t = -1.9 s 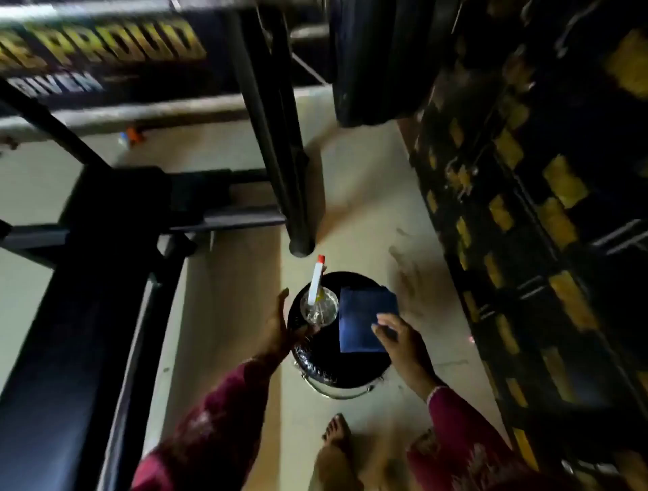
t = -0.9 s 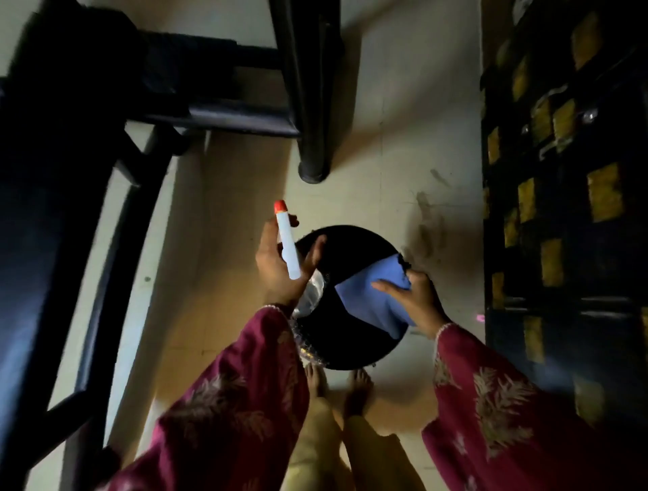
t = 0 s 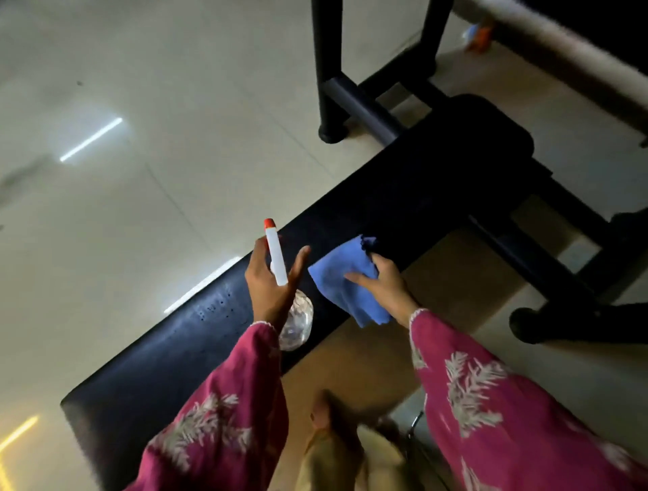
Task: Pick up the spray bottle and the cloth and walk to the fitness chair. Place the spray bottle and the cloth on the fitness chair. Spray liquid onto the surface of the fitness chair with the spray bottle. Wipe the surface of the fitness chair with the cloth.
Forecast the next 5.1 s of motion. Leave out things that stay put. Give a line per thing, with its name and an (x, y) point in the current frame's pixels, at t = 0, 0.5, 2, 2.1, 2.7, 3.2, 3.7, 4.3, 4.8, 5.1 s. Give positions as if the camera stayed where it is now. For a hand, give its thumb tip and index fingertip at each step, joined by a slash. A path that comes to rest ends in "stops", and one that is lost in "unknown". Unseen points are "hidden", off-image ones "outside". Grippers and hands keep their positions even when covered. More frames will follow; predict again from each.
clear spray bottle: (295, 314) (284, 265) outside outside (258, 416) (320, 339) (323, 249) (332, 206) (326, 214) (326, 214)
blue cloth: (347, 281) (360, 236) (366, 225) (366, 225) (366, 225) (366, 225) (355, 239) (390, 233) (382, 278) (290, 326)
left hand: (307, 244)/(284, 239) (288, 216)/(267, 218) (109, 461)/(113, 476) (118, 452)/(123, 466) (220, 343)/(239, 356) (292, 272)/(285, 272) (316, 197)/(301, 204) (348, 196)/(293, 190) (333, 271)/(352, 274) (249, 332)/(257, 326)
right hand: (345, 272)/(351, 257) (362, 216)/(368, 210) (267, 369)/(251, 330) (266, 369)/(250, 330) (322, 317)/(316, 274) (341, 266)/(346, 229) (360, 224)/(371, 216) (398, 219)/(404, 219) (372, 264)/(373, 260) (273, 321)/(274, 315)

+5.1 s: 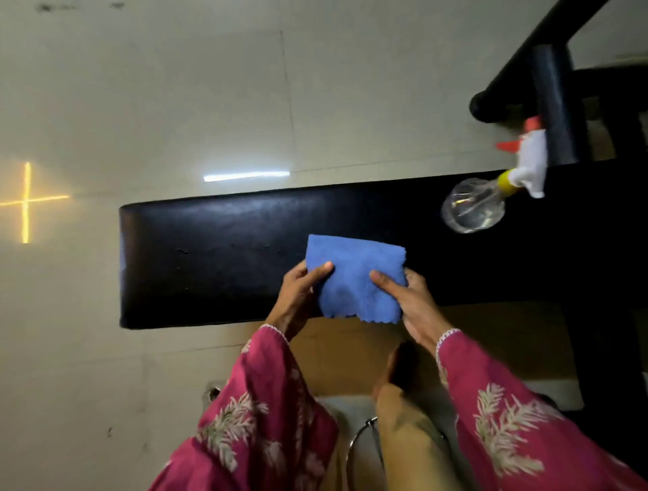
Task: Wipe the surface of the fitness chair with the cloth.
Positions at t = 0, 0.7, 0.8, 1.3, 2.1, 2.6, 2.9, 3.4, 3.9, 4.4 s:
blue cloth: (356, 278) (183, 282) (177, 282) (167, 251) (168, 229) (162, 234) (162, 233) (166, 264) (167, 274) (194, 283)
left hand: (335, 264)/(338, 262) (115, 277)/(101, 268) (109, 272)/(85, 264) (163, 225)/(119, 222) (169, 195)/(130, 191) (171, 222)/(140, 201) (174, 217)/(140, 198) (174, 253)/(139, 235) (167, 253)/(123, 247) (211, 261)/(177, 245)
right hand: (368, 271)/(369, 265) (176, 266)/(190, 236) (182, 259)/(198, 230) (222, 235)/(235, 211) (205, 222)/(213, 198) (205, 223)/(212, 199) (205, 223)/(212, 199) (210, 230)/(219, 208) (231, 239)/(240, 213) (245, 241)/(255, 217)

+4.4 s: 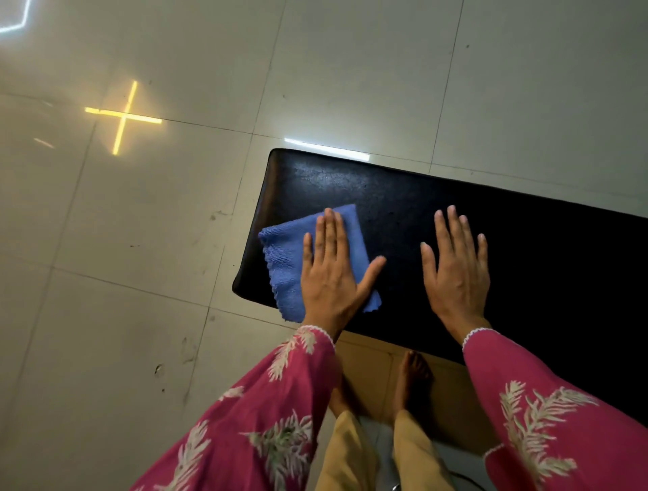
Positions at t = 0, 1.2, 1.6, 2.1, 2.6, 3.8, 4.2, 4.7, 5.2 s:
blue cloth: (318, 263) (363, 204) (372, 207) (337, 216) (343, 260) (414, 270) (438, 239) (435, 211) (464, 252)
left hand: (378, 254)/(333, 217) (422, 193)/(388, 152) (425, 214)/(407, 167) (383, 207)/(348, 169) (395, 252)/(353, 218) (463, 285)/(437, 232) (486, 252)/(457, 196) (488, 206)/(436, 163) (522, 263)/(480, 210)
right hand: (426, 242)/(441, 213) (460, 232)/(479, 203) (460, 232)/(478, 203) (459, 231)/(477, 203) (450, 258)/(468, 226) (524, 281)/(543, 248) (554, 269)/(573, 237) (556, 268)/(571, 239) (551, 271)/(571, 239)

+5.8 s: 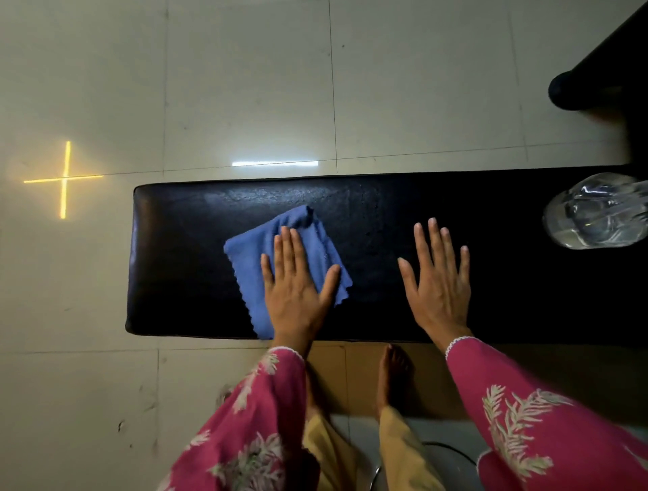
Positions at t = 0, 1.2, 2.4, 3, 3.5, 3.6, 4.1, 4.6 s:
blue cloth: (287, 269) (333, 272) (342, 231) (361, 226) (396, 225) (419, 219) (413, 223) (404, 223)
left hand: (336, 262)/(290, 234) (380, 280)/(347, 240) (280, 220)/(250, 195) (277, 220)/(250, 195) (313, 210)/(285, 187) stops
right hand: (403, 255)/(420, 226) (424, 258)/(441, 227) (375, 223)/(394, 193) (330, 210)/(352, 173) (368, 214)/(389, 180) (396, 203)/(425, 170) (356, 206)/(381, 169) (349, 214)/(367, 174)

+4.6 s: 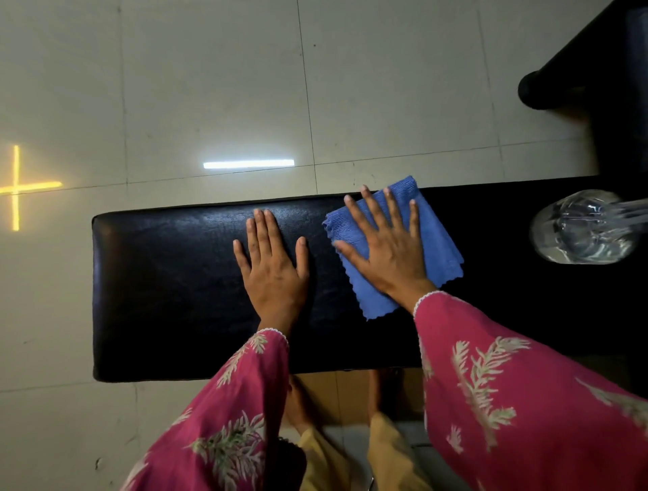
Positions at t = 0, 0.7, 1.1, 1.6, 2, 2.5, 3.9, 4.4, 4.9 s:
blue cloth: (393, 246) (394, 254) (419, 284) (440, 305) (475, 309) (481, 282) (473, 241) (466, 275) (480, 279)
left hand: (300, 238)/(262, 212) (299, 239)/(263, 212) (334, 271)/(317, 233) (335, 274)/(317, 238) (357, 258)/(327, 219) (389, 244)/(360, 207) (386, 244)/(358, 209) (386, 245)/(358, 210) (404, 232)/(374, 198)
right hand: (335, 239)/(352, 194) (341, 245)/(363, 202) (375, 273)/(396, 230) (402, 287)/(429, 251) (440, 287)/(473, 257) (444, 261)/(467, 223) (437, 219)/(466, 190) (432, 264)/(453, 225) (467, 276)/(481, 246)

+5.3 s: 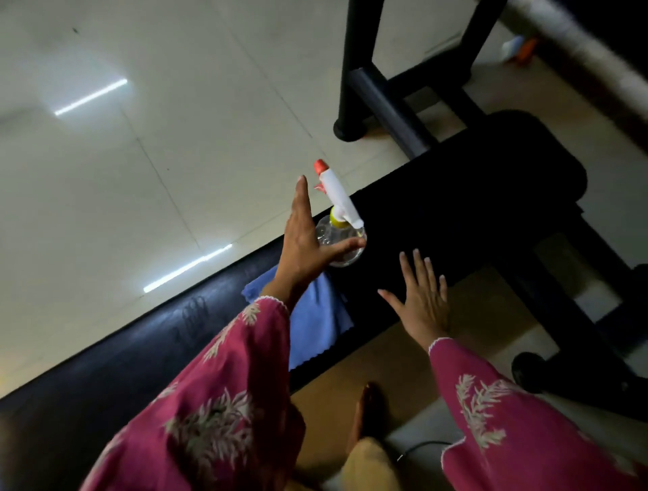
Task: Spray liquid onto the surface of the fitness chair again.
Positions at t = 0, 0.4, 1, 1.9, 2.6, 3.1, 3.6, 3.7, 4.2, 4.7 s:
clear spray bottle: (340, 229) (346, 229) (370, 333) (426, 296) (503, 245) (385, 233) (11, 440) outside outside outside
left hand: (365, 238)/(306, 180) (356, 197)/(324, 167) (391, 267)/(387, 269) (450, 234)/(443, 241) (535, 188)/(525, 199) (393, 177)/(374, 167) outside outside outside (1, 456)/outside
right hand: (379, 287)/(404, 252) (387, 287)/(417, 249) (430, 281)/(455, 243) (501, 224)/(534, 191) (540, 203)/(565, 171) (449, 207)/(463, 184) (146, 395)/(141, 340) (129, 423)/(117, 367) (131, 431)/(119, 379) (144, 409)/(142, 358)

